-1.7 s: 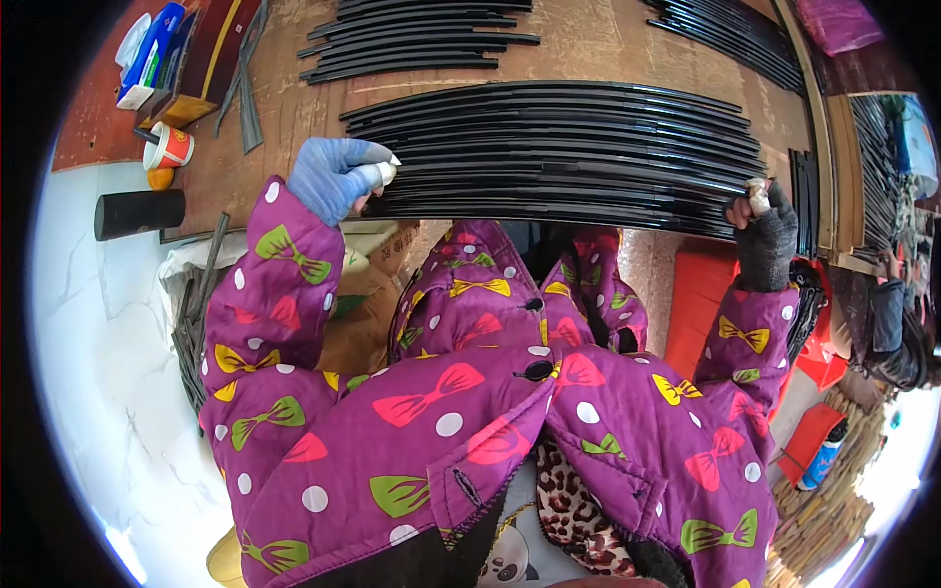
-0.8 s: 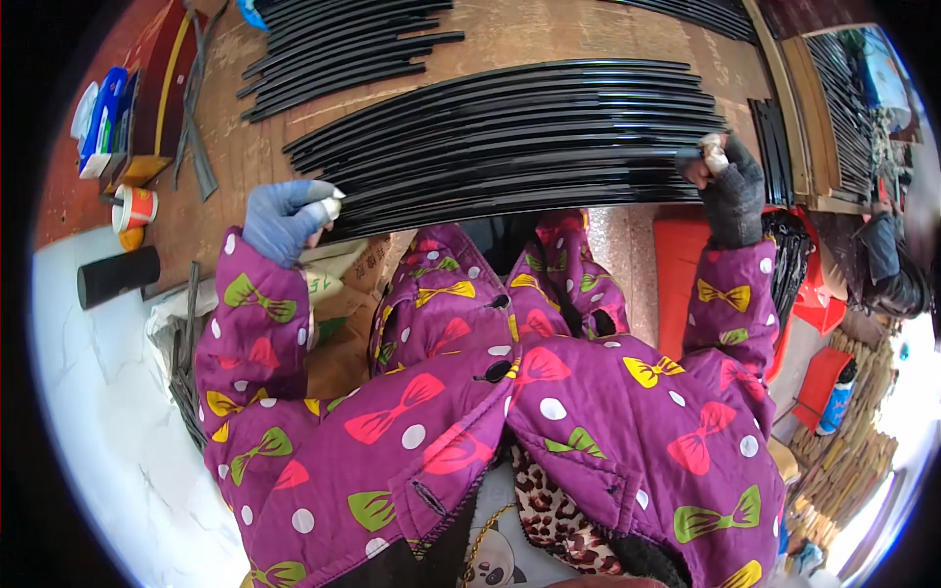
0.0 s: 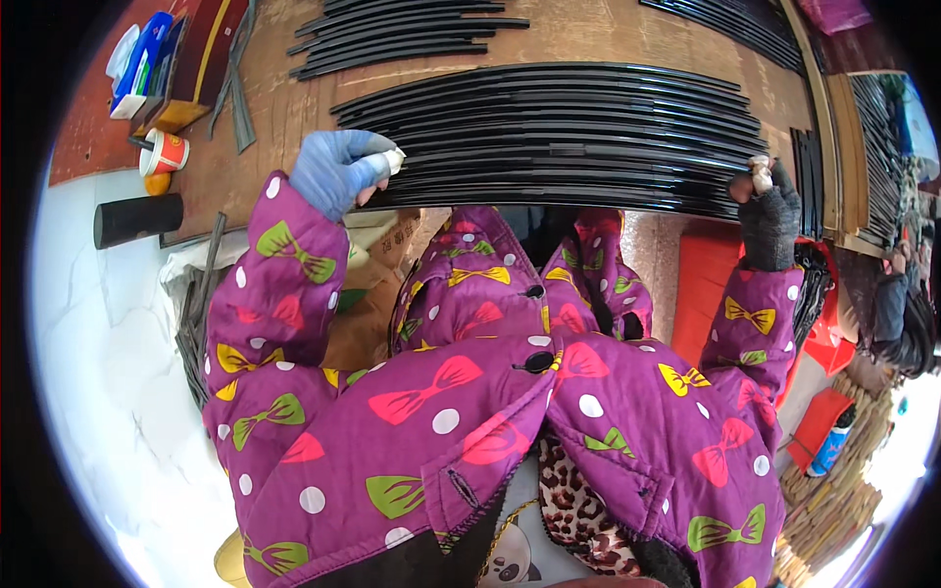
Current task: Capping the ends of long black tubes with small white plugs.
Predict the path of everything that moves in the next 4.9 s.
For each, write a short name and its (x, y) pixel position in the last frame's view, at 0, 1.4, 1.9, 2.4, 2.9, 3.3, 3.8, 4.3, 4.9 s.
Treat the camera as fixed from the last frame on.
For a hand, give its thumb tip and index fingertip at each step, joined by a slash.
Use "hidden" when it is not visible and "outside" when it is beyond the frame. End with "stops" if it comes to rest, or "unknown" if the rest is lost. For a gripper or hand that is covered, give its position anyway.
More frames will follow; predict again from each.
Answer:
matte black tube: (390, 56) (404, 83) (406, 84) (431, 104) (437, 110) (465, 136) (449, 145) (447, 148) (478, 164)
glossy black tube: hidden (713, 43) (684, 51) (648, 119) (655, 129) (654, 137) (667, 137) (656, 145) (601, 163)
left hand: (387, 157)/(394, 153) (367, 95)/(372, 73) (369, 104)/(366, 83) (392, 127)/(398, 106) (397, 126)/(399, 105) (428, 141)/(434, 122) (416, 155)/(418, 139) (411, 157)/(418, 141) (458, 169)/(457, 152)
right hand: (762, 171)/(755, 160) (740, 67)/(739, 47) (723, 77)/(705, 51) (683, 145)/(680, 124) (692, 152)/(685, 132) (676, 159)/(670, 138) (773, 145)/(764, 128) (742, 157)/(723, 150) (645, 161)/(625, 153)

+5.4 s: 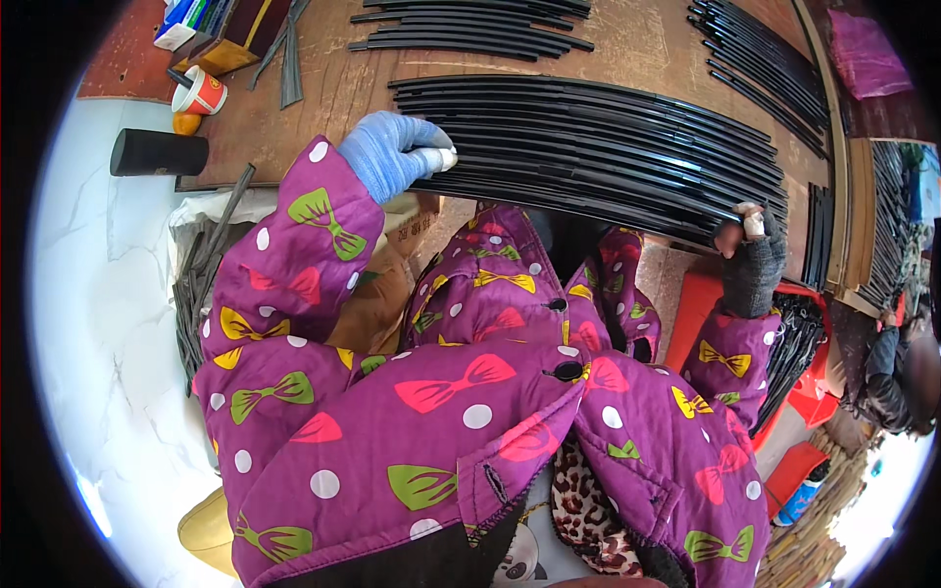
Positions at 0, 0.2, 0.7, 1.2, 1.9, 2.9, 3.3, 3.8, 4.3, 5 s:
matte black tube: (485, 159) (490, 153) (535, 168) (539, 169) (530, 173) (518, 173) (518, 175) (516, 174) (497, 158) hidden
glossy black tube: (669, 191) (672, 191) (704, 207) (707, 209) (699, 209) (692, 212) (694, 217) (692, 212) (717, 216) hidden
left hand: (449, 160)/(449, 149) (444, 157)/(447, 144) (424, 161)/(430, 156) (428, 156)/(432, 149) (439, 166)/(442, 161) (454, 174)/(457, 164) (447, 175)/(448, 167) (452, 170)/(452, 170) (401, 151)/(405, 148) (407, 123)/(407, 114)
right hand: (758, 216)/(742, 205) (754, 217)/(739, 208) (779, 227)/(763, 217) (768, 229)/(761, 219) (769, 233)/(763, 222) (781, 237)/(773, 225) (773, 243)/(765, 231) (771, 235)/(766, 225) (813, 252)/(808, 241) (804, 211)/(805, 210)

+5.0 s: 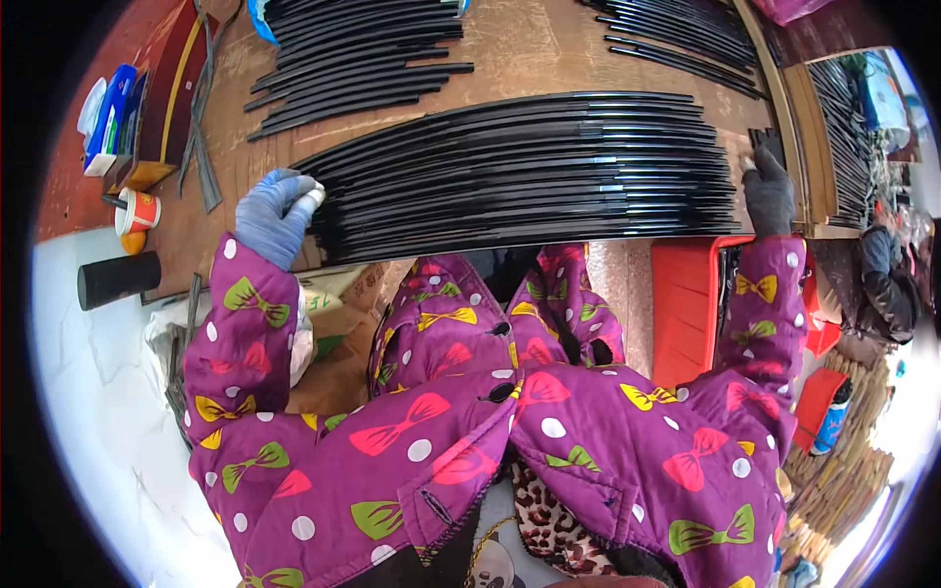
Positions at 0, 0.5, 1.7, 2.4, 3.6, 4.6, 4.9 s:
matte black tube: (332, 113) (332, 119) (383, 167) (408, 197) (408, 205) (408, 217) (424, 204)
glossy black tube: (691, 69) (694, 70) (595, 151) (596, 181) stops
left hand: (318, 197)/(317, 188) (321, 141)/(323, 111) (354, 184)/(355, 166) (383, 206)/(384, 189) (374, 223)/(374, 206) (368, 230)/(372, 219) (361, 223)/(362, 212)
right hand: (746, 159)/(746, 157) (711, 86)/(707, 65) (635, 169)/(625, 149) (624, 188)/(614, 174) (678, 177)/(660, 172) (684, 183)/(668, 177) (676, 176)/(662, 175)

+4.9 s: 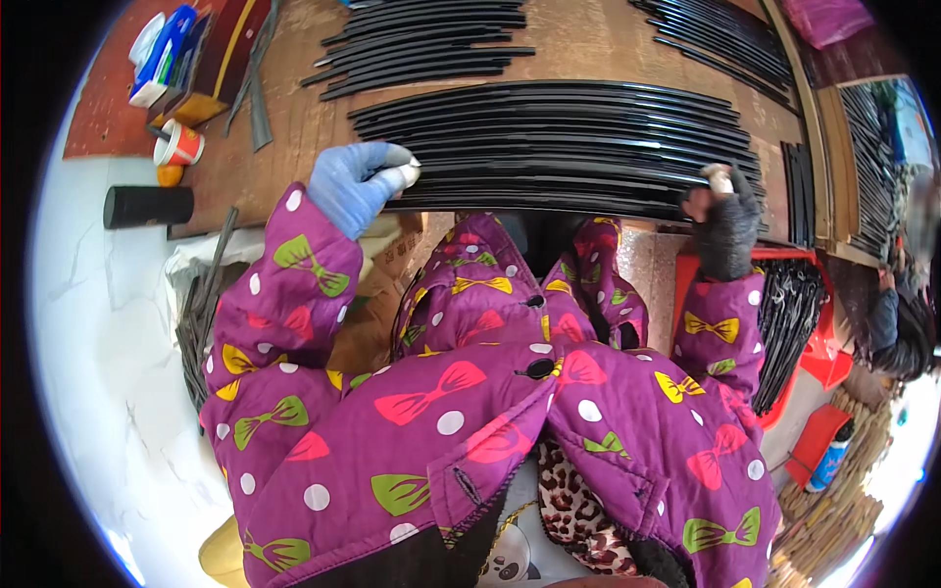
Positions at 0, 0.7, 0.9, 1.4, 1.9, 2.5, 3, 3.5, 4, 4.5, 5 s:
glossy black tube: (640, 171) (689, 168) (692, 169) hidden hidden hidden hidden hidden hidden hidden hidden
matte black tube: hidden hidden hidden (407, 83) (412, 78) (410, 81) (428, 88) (452, 117) (461, 133) (483, 147) (465, 165)
glossy black tube: hidden hidden hidden (747, 82) (767, 89) (692, 99) (669, 124) (653, 135) (663, 142) (679, 149) (670, 160)
left hand: (413, 172)/(415, 163) (354, 160)/(358, 157) (357, 155)/(360, 155) (369, 125)/(370, 113) (384, 90)/(386, 76) (387, 90)/(388, 71) (393, 105)/(394, 88) (408, 137)/(416, 115) (416, 151)/(425, 130) (441, 162)/(452, 139) (426, 180)/(434, 159)
right hand: (722, 175)/(709, 172) (779, 183)/(770, 176) (787, 189)/(782, 186) (773, 151)/(774, 149) (765, 89)/(764, 68) (709, 108)/(694, 84) (677, 134)/(671, 113) (662, 142)/(654, 124) (671, 150)/(663, 128) (627, 155)/(618, 124) (773, 158)/(758, 151)

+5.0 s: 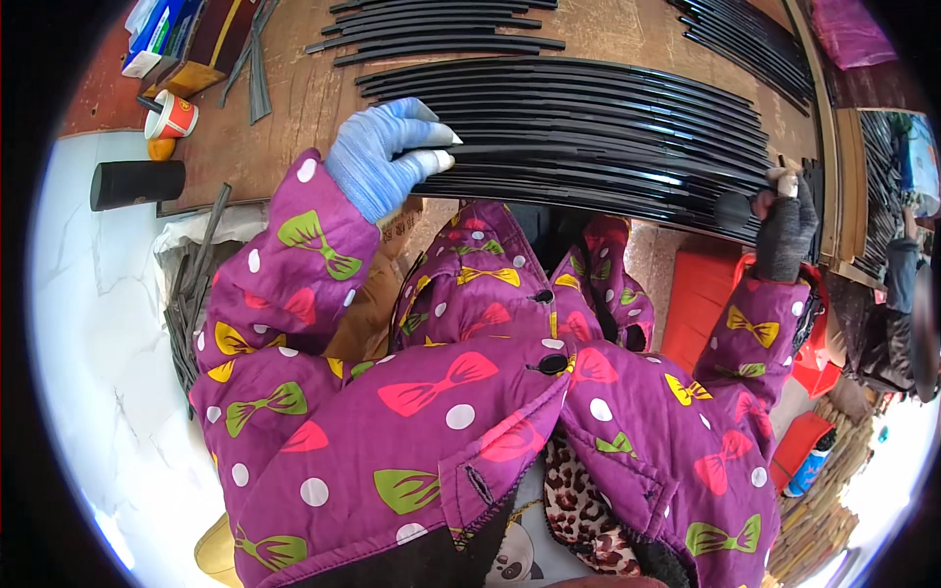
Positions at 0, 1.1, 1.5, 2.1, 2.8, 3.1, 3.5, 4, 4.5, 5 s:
matte black tube: (485, 148) (468, 144) (475, 142) (478, 142) (483, 146) (487, 133) (489, 96) hidden hidden hidden
glossy black tube: (691, 165) (655, 167) (662, 168) (677, 176) (711, 190) (708, 180) (721, 137) hidden hidden hidden
matte black tube: hidden hidden hidden hidden hidden hidden (425, 49) (445, 59) (451, 56) (467, 90)
glossy black tube: hidden hidden hidden hidden hidden hidden (758, 72) (759, 79) (762, 86) (701, 140)
left hand: (442, 161)/(452, 140) (419, 149)/(421, 140) (432, 146)/(437, 133) (422, 152)/(425, 140) (375, 148)/(378, 139) (392, 142)/(391, 131) (375, 114)/(375, 105) (408, 65)/(411, 47) (392, 74)/(394, 56) (416, 109)/(422, 93)
right hand: (791, 175)/(776, 166) (750, 185)/(731, 178) (757, 184)/(741, 180) (775, 201)/(762, 191) (818, 222)/(809, 218) (809, 210)/(803, 208) (802, 177)/(806, 180) (776, 101)/(776, 80) (779, 98)/(767, 71) (723, 167)/(722, 145)

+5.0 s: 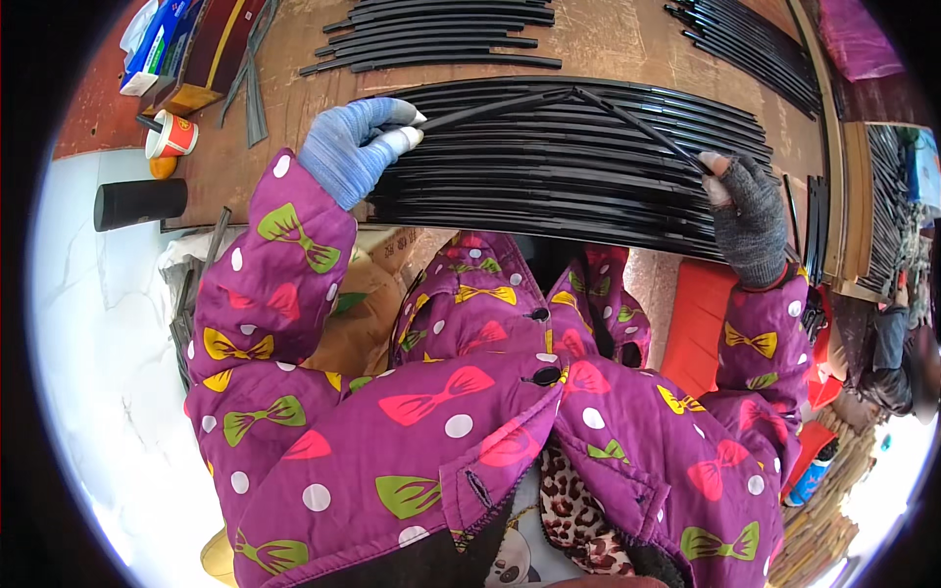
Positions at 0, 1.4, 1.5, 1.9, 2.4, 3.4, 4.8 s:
matte black tube: (459, 116) (473, 156) (469, 160) (508, 170) (466, 171) (475, 166) (493, 183)
glossy black tube: (685, 156) (671, 171) (668, 173) (624, 178) (650, 186) (672, 194) (675, 203)
left hand: (410, 136)/(416, 119) (440, 165)/(444, 150) (439, 167)/(439, 151) (483, 177)/(489, 159) (425, 173)/(425, 161) (419, 174)/(422, 166) (407, 183)/(411, 176)
right hand: (709, 181)/(707, 159) (771, 190)/(752, 179) (767, 189)/(749, 180) (676, 188)/(660, 179) (757, 196)/(739, 189) (770, 227)/(766, 210) (756, 218)/(752, 208)

